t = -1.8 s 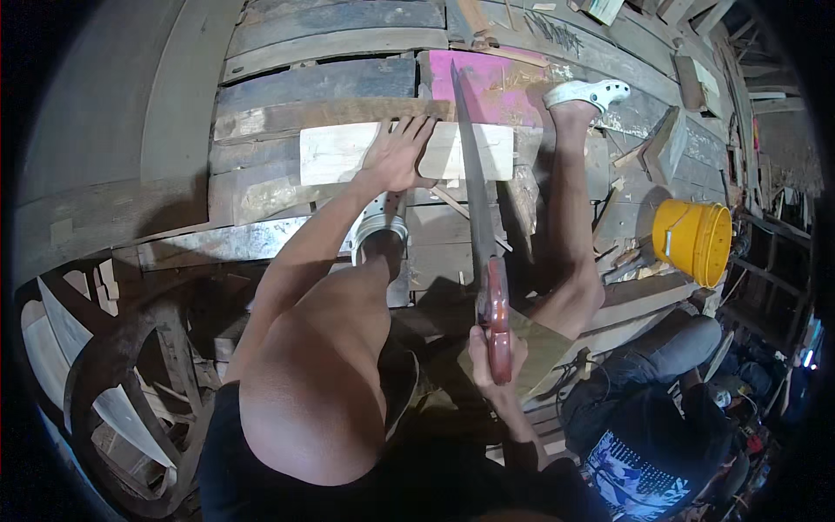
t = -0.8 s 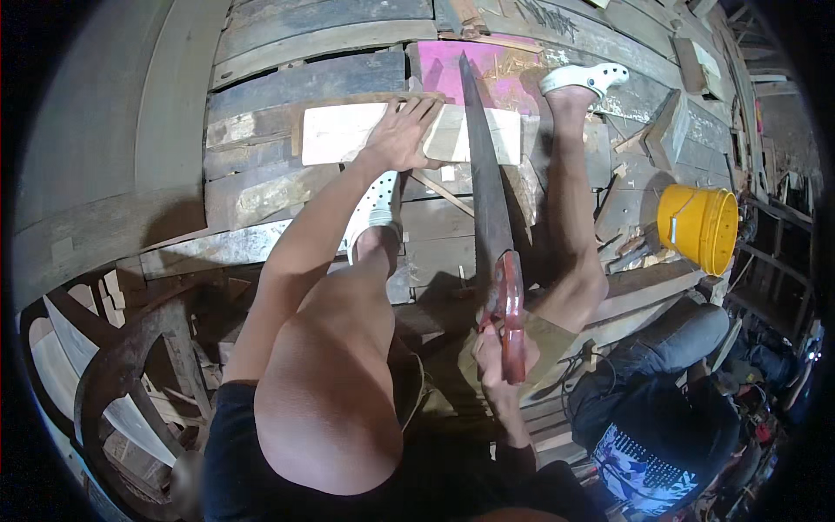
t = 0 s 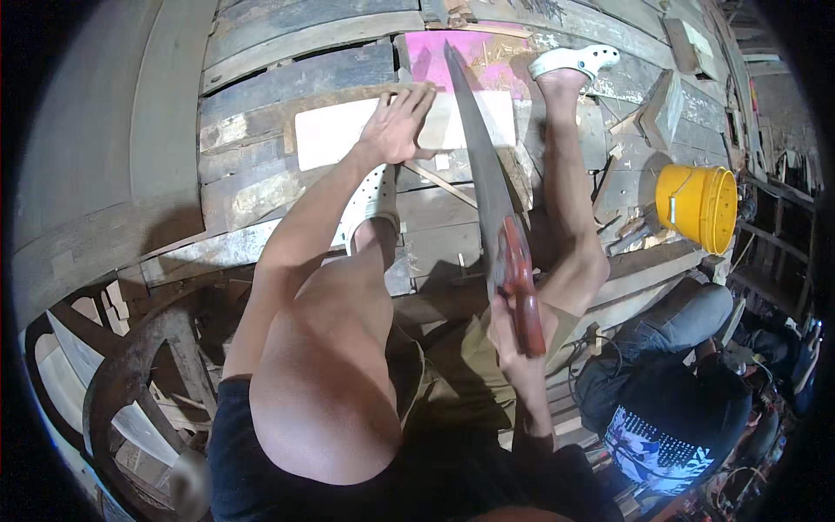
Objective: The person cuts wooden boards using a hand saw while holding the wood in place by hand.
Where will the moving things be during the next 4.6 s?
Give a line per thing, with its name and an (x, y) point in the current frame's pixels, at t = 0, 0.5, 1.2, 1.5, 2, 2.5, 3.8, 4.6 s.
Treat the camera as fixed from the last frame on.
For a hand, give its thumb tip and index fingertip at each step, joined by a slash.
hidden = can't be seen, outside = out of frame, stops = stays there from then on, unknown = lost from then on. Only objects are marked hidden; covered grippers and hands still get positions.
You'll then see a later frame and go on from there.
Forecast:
hand saw with red handle: (497, 209) (485, 170) (493, 209) (494, 223) (492, 224) (494, 224) (550, 219) (514, 235)
left hand: (432, 150)/(431, 89) (423, 158)/(428, 95) (428, 151)/(428, 91) (428, 155)/(432, 95) (425, 152)/(432, 96) (429, 151)/(435, 94) (425, 155)/(430, 94) (425, 171)/(451, 116)
right hand: (491, 304)/(497, 311) (486, 247)/(485, 258) (481, 307)/(485, 310) (489, 329)/(490, 325) (495, 335)/(491, 328) (475, 328)/(477, 333) (579, 289)/(582, 291) (518, 335)/(524, 343)

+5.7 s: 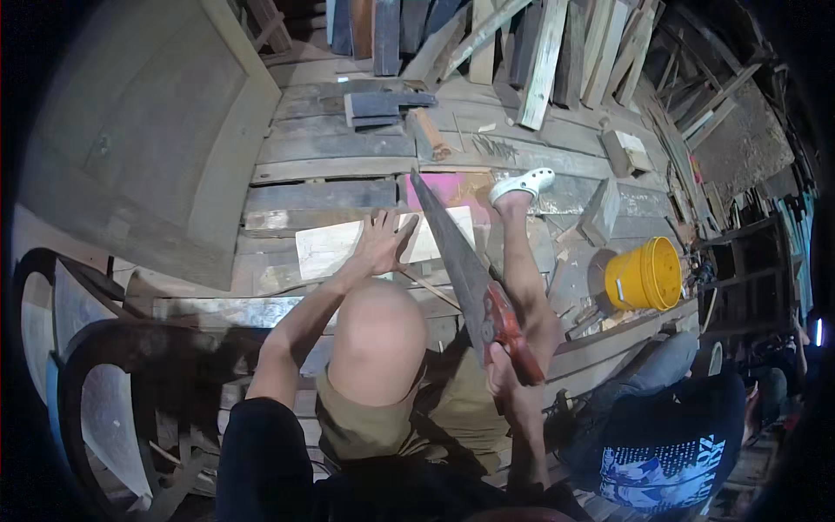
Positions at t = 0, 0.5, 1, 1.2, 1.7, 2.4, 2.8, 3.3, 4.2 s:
hand saw with red handle: (475, 284) (545, 316) (544, 347) (549, 245) (495, 109) hidden hidden hidden hidden
short pale wooden board: (385, 240) (350, 160) (289, 163) (279, 150) (327, 129) outside outside (771, 192) hidden
left hand: (408, 273)/(414, 215) (389, 199)/(409, 112) (356, 194)/(346, 95) (343, 170)/(334, 78) (361, 140)/(350, 86) (422, 9)/outside outside (678, 112)/(801, 250) unknown
right hand: (495, 347)/(493, 346) (572, 423)/(570, 421) (597, 454)/(578, 456) (627, 370)/(611, 351) (587, 140)/(579, 147) unknown

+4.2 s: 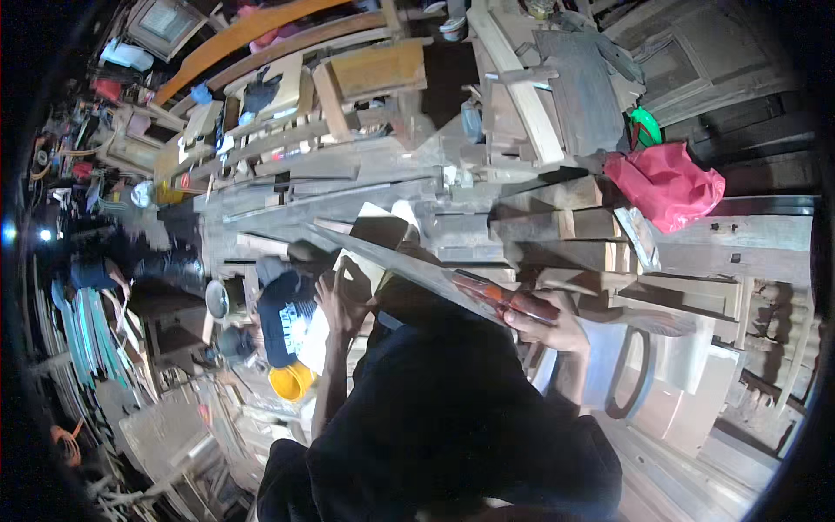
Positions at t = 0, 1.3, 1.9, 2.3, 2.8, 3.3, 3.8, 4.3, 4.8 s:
hand saw with red handle: (437, 279) (511, 27) (486, 98) (425, 125) (406, 144) (430, 118) (440, 132) (433, 123) (466, 104)
short pale wooden board: (350, 281) (455, 42) (498, 81) (481, 89) (483, 74) (496, 59) (517, 104) (524, 118) (524, 125)
dark narrow wooden block: (519, 76) (519, 76) (519, 76) (519, 76) (533, 65) (539, 53) stops
left hand: (379, 299)/(339, 261) (439, 50)/(455, 30) (476, 83)/(516, 87) (456, 90)/(495, 100) (468, 83)/(500, 79) (476, 66)/(512, 59) (496, 108)/(533, 115) (503, 110)/(521, 135) (502, 117)/(524, 145)
right hand: (504, 318)/(497, 307) (514, 47)/(507, 58) (430, 65)/(421, 86) (364, 80)/(356, 98) (339, 112)/(335, 129) (386, 102)/(380, 106) (397, 112)/(391, 112) (402, 99)/(396, 100) (439, 62)/(431, 62)

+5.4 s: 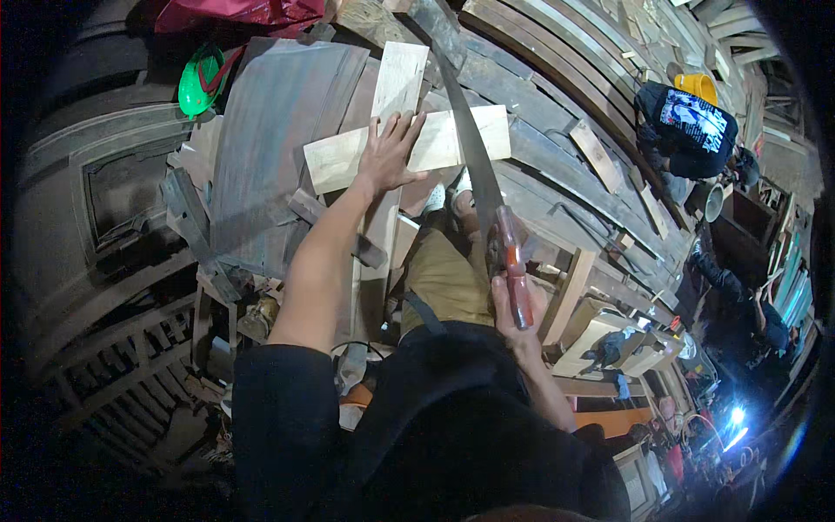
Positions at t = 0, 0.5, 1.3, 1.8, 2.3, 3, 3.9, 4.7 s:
hand saw with red handle: (487, 196) (486, 203) (478, 197) (476, 190) (479, 171) (492, 188) (516, 164) (511, 176)
left hand: (426, 178)/(422, 113) (430, 173)/(426, 113) (424, 175)/(438, 119) (426, 175)/(437, 117) (423, 174)/(443, 120) stops
right hand: (495, 278)/(499, 280) (493, 290)/(493, 297) (470, 276)/(476, 288) (463, 274)/(469, 288) (474, 230)/(476, 243) (490, 263)/(492, 280) (526, 194)/(522, 186) (551, 233)/(547, 225)

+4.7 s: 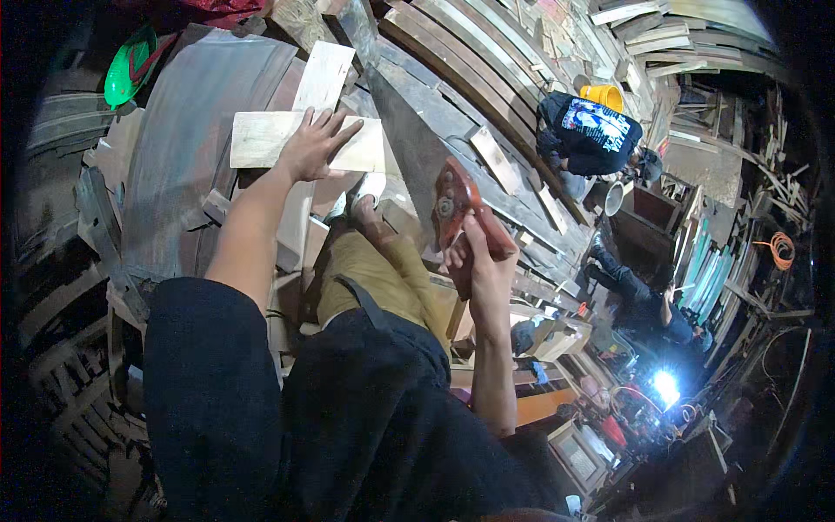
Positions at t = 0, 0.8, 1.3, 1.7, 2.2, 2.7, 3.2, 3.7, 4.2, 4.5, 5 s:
hand saw with red handle: (428, 170) (425, 145) (406, 127) (410, 121) (401, 145) (413, 160) (409, 122) (404, 136) (409, 120) (407, 124) (402, 146)
right hand: (467, 220)/(462, 214) (458, 183)/(456, 179) (406, 166)/(398, 177) (410, 155)/(401, 159) (391, 188)/(389, 186) (403, 203)/(402, 197) (394, 157)/(392, 169) (398, 181)/(393, 185) (397, 164)/(391, 162) (404, 150)/(396, 154) (393, 201)/(387, 200)

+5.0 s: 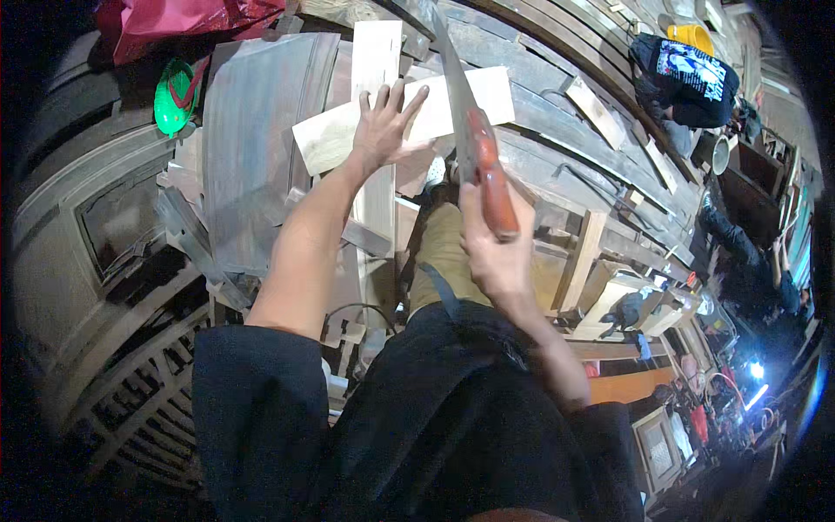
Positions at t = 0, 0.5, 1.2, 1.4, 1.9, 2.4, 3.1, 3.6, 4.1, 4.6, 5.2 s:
hand saw with red handle: (470, 124) (469, 72) (476, 131) (480, 85) (475, 121) (483, 116) (488, 98) (485, 77) (480, 72) (475, 51) (474, 58)
left hand: (430, 141)/(427, 88) (427, 137)/(432, 89) (427, 139)/(434, 94) (430, 148)/(443, 92) (432, 138)/(432, 85) (431, 138)/(434, 86) (432, 143)/(436, 89) (434, 139)/(438, 87) (434, 147)/(444, 94) (438, 138)/(444, 85) (435, 142)/(443, 86)
right hand: (468, 189)/(463, 186) (473, 111)/(474, 117) (481, 203)/(480, 211) (485, 131)/(481, 144) (475, 184)/(476, 194) (490, 174)/(490, 142) (496, 132)/(488, 107) (498, 61)/(508, 82) (479, 72)/(490, 88) (458, 51)/(469, 75) (466, 76)/(472, 96)

